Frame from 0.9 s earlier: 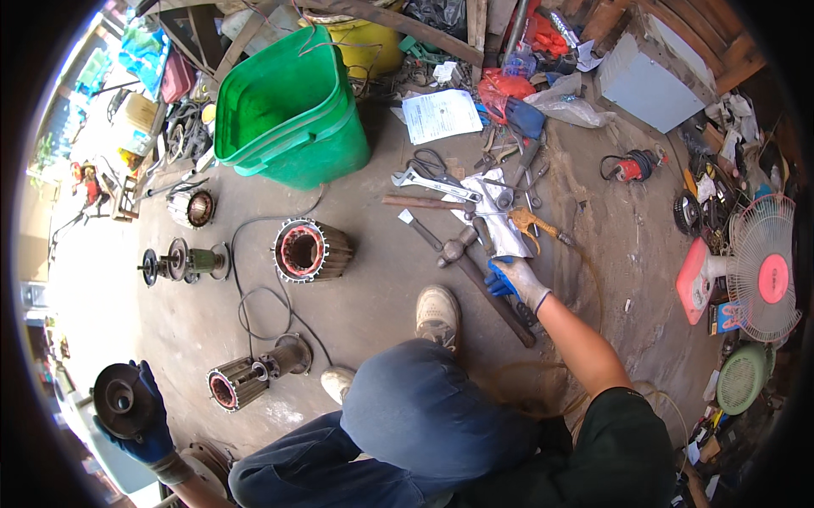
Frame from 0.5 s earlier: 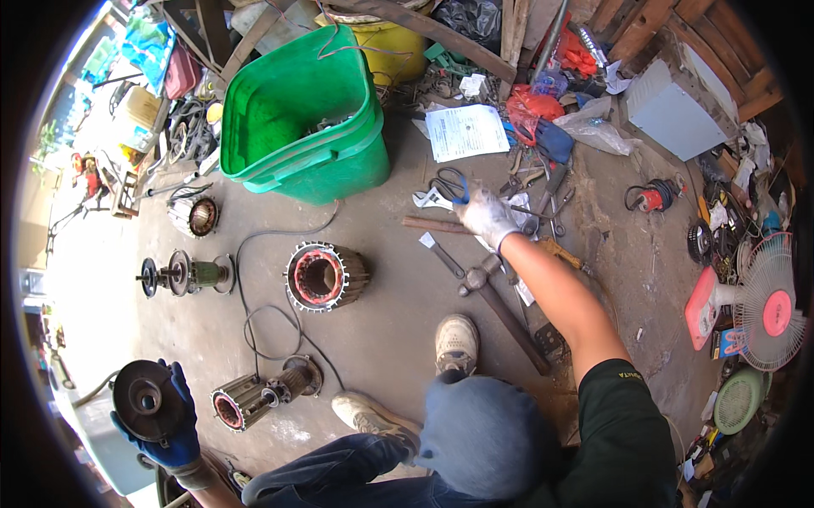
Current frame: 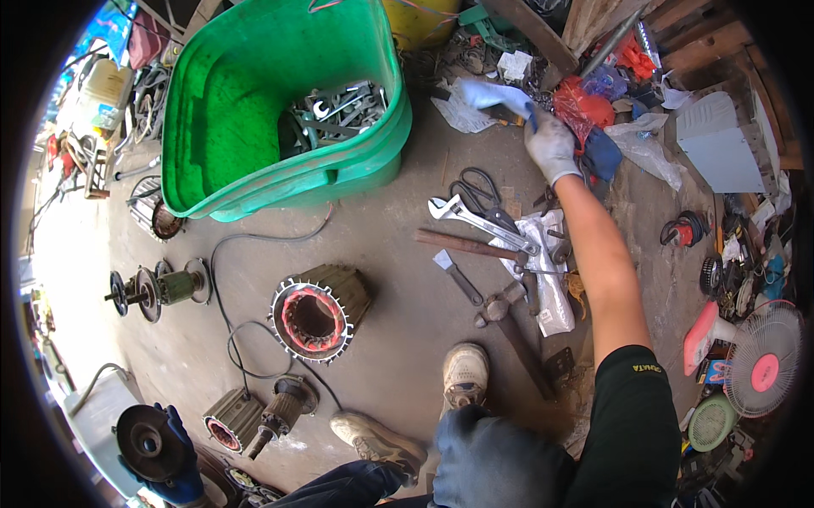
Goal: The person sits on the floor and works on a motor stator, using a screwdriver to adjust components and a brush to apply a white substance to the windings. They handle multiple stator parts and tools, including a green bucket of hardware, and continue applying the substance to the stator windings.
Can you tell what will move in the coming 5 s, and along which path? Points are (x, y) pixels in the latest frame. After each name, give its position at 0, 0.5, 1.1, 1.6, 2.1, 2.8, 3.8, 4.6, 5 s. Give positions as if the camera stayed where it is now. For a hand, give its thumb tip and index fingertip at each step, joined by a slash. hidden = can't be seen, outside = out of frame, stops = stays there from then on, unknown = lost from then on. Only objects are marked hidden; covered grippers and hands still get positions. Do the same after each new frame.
round dark metal motor end cover: (149, 443) (143, 431) (152, 437) outside outside outside outside outside outside
white printed paper sheet: (496, 97) (630, 125) (660, 131) stops
blue-handled paintbrush: hidden (524, 114) (525, 115) (538, 100) (537, 109) outside outside (239, 506) outside
left hand: (168, 422)/(141, 411) (134, 422)/(117, 401) (171, 422)/(144, 405) (187, 503)/(160, 501) outside outside outside outside outside
right hand: (532, 124)/(533, 114) (667, 129)/(656, 127) (541, 121)/(541, 116) (546, 117)/(557, 113) (551, 146)/(528, 123) outside outside outside outside

